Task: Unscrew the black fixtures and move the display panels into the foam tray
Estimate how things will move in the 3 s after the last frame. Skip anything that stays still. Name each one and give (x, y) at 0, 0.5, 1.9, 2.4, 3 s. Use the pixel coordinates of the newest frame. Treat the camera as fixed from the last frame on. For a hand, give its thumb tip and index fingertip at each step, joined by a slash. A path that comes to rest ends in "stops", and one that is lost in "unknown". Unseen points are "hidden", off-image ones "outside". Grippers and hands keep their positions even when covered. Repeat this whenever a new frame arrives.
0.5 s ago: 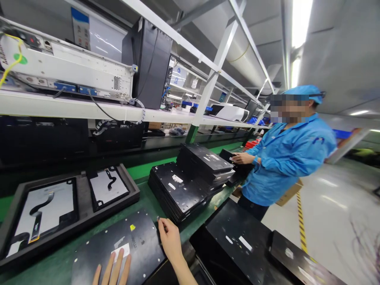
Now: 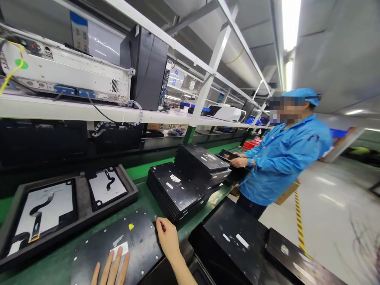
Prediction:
right hand: (158, 219)/(154, 225) (157, 220)/(153, 224) (147, 220)/(148, 209) (142, 247)/(143, 233) (135, 194)/(138, 192)

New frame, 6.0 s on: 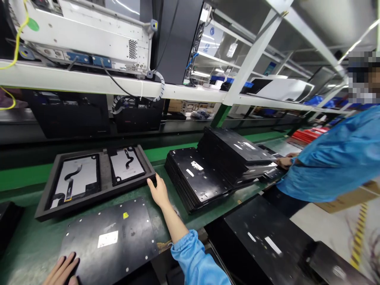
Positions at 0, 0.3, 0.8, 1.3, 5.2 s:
foam tray holding two display panels: (100, 176) (101, 177) (104, 176) (101, 174) (114, 173)
right hand: (150, 180)/(152, 172) (150, 180)/(152, 173) (150, 180)/(154, 174) (153, 192)/(155, 179) unknown

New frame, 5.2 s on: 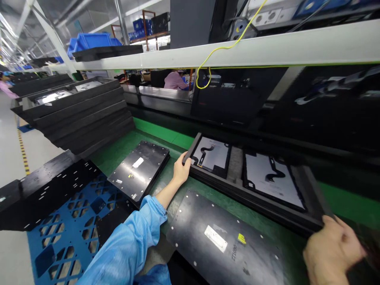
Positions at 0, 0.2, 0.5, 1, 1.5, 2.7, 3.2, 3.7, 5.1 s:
black fixture with square yellow sticker: (223, 245) (223, 245) (223, 245) (223, 245) (223, 245) (223, 245) (223, 245) (223, 245) (208, 262)
foam tray holding two display panels: (243, 176) (243, 175) (242, 174) (242, 174) (234, 166) (231, 167) (231, 167) (231, 167) hidden
empty foam tray: hidden hidden hidden hidden hidden outside outside (295, 165) (238, 165)
left hand: (189, 159)/(190, 153) (189, 159)/(190, 152) (189, 159)/(190, 153) (189, 159)/(189, 152) (187, 156)/(187, 152) (183, 213)/(182, 202) (181, 217)/(184, 210) (176, 218)/(182, 212) (170, 252)/(165, 227)

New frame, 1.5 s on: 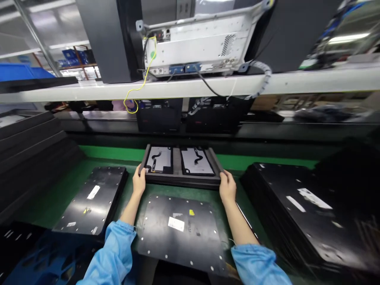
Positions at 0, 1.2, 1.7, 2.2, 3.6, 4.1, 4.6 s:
black fixture with square yellow sticker: (180, 230) (180, 230) (180, 230) (180, 230) (179, 251) outside outside
empty foam tray: hidden outside outside (191, 152) (177, 162) stops
left hand: (144, 168)/(143, 165) (149, 220)/(147, 211) (148, 226)/(151, 218) (145, 230)/(149, 221) (146, 267)/(138, 246) unknown
right hand: (224, 175)/(222, 172) outside unknown

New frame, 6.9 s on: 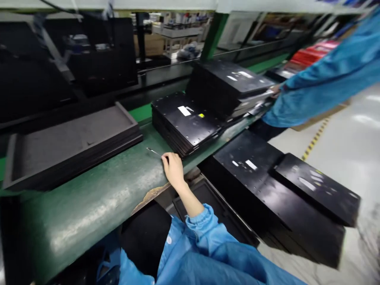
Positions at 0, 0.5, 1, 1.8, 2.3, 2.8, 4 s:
small metal wrench: (157, 154) (164, 151) (171, 152) (173, 207) (167, 200) hidden (165, 187)
black fixture with white labels: hidden hidden hidden (131, 197) (132, 185) (130, 182) (115, 193)
right hand: (163, 156)/(162, 157) (168, 155)/(166, 156) (176, 158)/(175, 158) (174, 214)/(171, 217) (168, 206)/(165, 204) unknown

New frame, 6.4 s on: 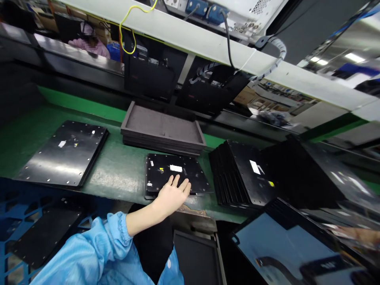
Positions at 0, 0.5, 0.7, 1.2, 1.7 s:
small metal wrench: hidden hidden hidden (219, 141) (223, 105)
black fixture with white labels: (176, 174) (173, 179) (172, 187) stops
display panel with ribbon cable: hidden hidden hidden (187, 141) (205, 124)
left hand: (184, 194)/(189, 185) (184, 203)/(184, 186) (180, 203)/(180, 180) (169, 214)/(175, 190) (170, 215)/(175, 189)

